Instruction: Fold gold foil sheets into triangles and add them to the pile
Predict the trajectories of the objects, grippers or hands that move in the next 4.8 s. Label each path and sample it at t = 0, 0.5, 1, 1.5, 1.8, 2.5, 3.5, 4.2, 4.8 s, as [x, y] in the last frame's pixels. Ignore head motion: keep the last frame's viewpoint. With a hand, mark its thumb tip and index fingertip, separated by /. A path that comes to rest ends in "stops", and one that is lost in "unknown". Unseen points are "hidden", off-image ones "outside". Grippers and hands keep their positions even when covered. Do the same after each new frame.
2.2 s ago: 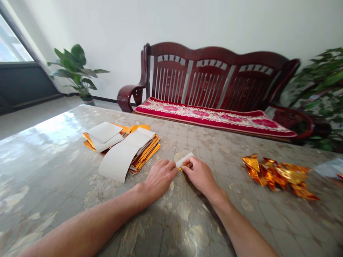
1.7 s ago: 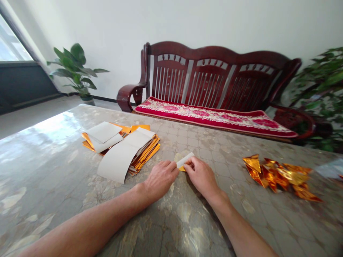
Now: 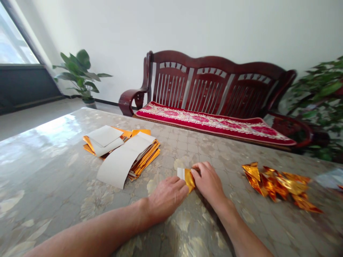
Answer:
gold foil sheet with white backing: [186, 178] [186, 181] [187, 186] [187, 189] [186, 192] [186, 193] [185, 194] [185, 193] [187, 187]
left hand: [185, 195]/[185, 196] [185, 196]/[186, 195] [186, 196]/[187, 187] [186, 195]/[186, 183] [185, 195]/[186, 183] [183, 192]/[185, 185] [182, 192]/[184, 186] [181, 194]/[185, 185] [181, 193]/[185, 184]
right hand: [194, 169]/[193, 169] [191, 173]/[190, 168] [189, 176]/[188, 174] [189, 176]/[186, 176] [188, 176]/[185, 178] [188, 176]/[185, 178] [188, 179]/[184, 181] [187, 179]/[184, 182] [195, 183]/[188, 178]

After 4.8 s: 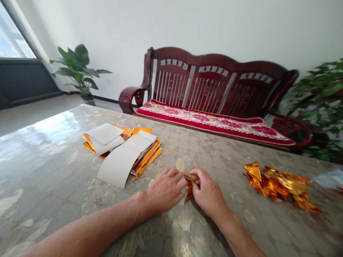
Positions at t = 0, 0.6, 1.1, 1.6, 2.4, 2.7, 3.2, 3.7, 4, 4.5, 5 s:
gold foil sheet with white backing: [189, 187] [188, 188] [188, 190] [189, 190] [188, 191] [188, 191] [186, 189] [188, 189] [187, 188] [185, 182] [183, 179]
left hand: [183, 192]/[187, 184] [182, 191]/[185, 183] [181, 189]/[188, 176] [183, 188]/[188, 180] [182, 187]/[187, 181] [182, 187]/[188, 181] [183, 186]/[187, 183] [189, 196]/[187, 183] [187, 194]/[186, 181] [186, 204]/[183, 202] [175, 187]/[174, 186]
right hand: [197, 183]/[190, 177] [194, 182]/[188, 184] [192, 182]/[190, 188] [200, 182]/[189, 183] [201, 183]/[194, 188] [206, 189]/[196, 190] [192, 189]/[195, 191] [192, 189]/[188, 187] [190, 188]/[189, 190] [189, 185]/[190, 187] [190, 183]/[189, 187]

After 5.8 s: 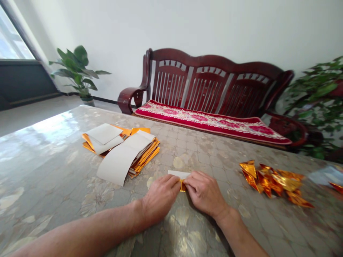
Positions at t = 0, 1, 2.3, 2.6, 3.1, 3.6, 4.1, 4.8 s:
gold foil sheet with white backing: [182, 181] [181, 182] [182, 185] [182, 185] [182, 186] [182, 189] [186, 183] [182, 184]
left hand: [178, 191]/[179, 191] [176, 180]/[174, 174] [176, 181]/[171, 185] [176, 182]/[171, 183] [176, 183]/[173, 176] [173, 184]/[174, 185] [183, 180]/[180, 189] [181, 185]/[179, 188]
right hand: [188, 182]/[184, 186] [190, 179]/[189, 177] [190, 184]/[187, 187] [191, 180]/[196, 189] [192, 183]/[194, 183] [195, 186]/[192, 182] [195, 182]/[189, 178] [186, 185]/[182, 184]

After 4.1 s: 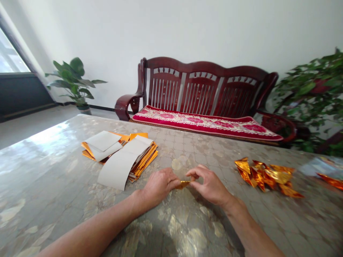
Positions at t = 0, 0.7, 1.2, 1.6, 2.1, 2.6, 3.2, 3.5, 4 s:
gold foil sheet with white backing: [184, 183] [181, 184] [181, 184] [180, 184] [182, 180] [182, 171] [183, 181] [181, 186] [180, 183]
left hand: [181, 180]/[179, 189] [179, 185]/[178, 189] [182, 183]/[175, 189] [179, 184]/[175, 188] [176, 184]/[175, 185] [177, 179]/[176, 181] [175, 163]/[175, 166] [178, 172]/[176, 177] [180, 175]/[176, 177]
right hand: [193, 182]/[187, 178] [184, 184]/[181, 184] [183, 182]/[183, 187] [185, 183]/[180, 185] [191, 176]/[187, 178] [185, 168]/[183, 177] [183, 174]/[184, 185] [180, 176]/[177, 188] [180, 178]/[184, 188]

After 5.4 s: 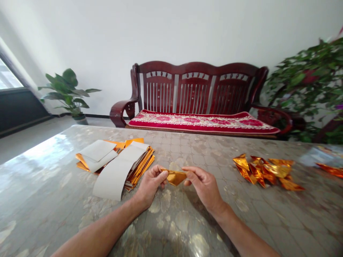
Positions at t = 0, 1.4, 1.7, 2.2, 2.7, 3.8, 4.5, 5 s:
left hand: [169, 170]/[165, 175] [172, 177]/[169, 177] [173, 176]/[166, 178] [169, 177]/[170, 177] [170, 182]/[171, 182] [169, 183]/[174, 185] [172, 184]/[177, 186] [172, 181]/[175, 183]
right hand: [187, 171]/[182, 169] [187, 176]/[187, 175] [187, 177]/[186, 178] [186, 179]/[183, 180] [186, 180]/[184, 183] [184, 183]/[179, 185] [183, 183]/[177, 185] [181, 184]/[177, 185]

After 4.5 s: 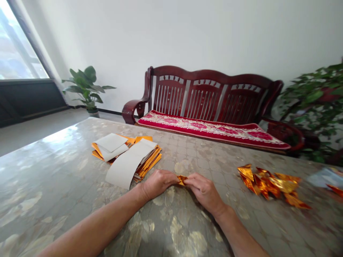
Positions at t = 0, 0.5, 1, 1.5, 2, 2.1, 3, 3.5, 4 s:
left hand: [177, 182]/[182, 185] [177, 180]/[179, 182] [177, 180]/[180, 181] [178, 179]/[181, 181] [178, 181]/[180, 186] [178, 182]/[180, 186] [176, 175]/[180, 174] [177, 177]/[175, 180] [174, 182]/[177, 184]
right hand: [188, 182]/[182, 183] [186, 183]/[182, 184] [187, 181]/[183, 183] [186, 181]/[181, 182] [184, 182]/[180, 183] [184, 182]/[180, 185] [187, 177]/[182, 174] [185, 178]/[179, 176] [185, 179]/[179, 181]

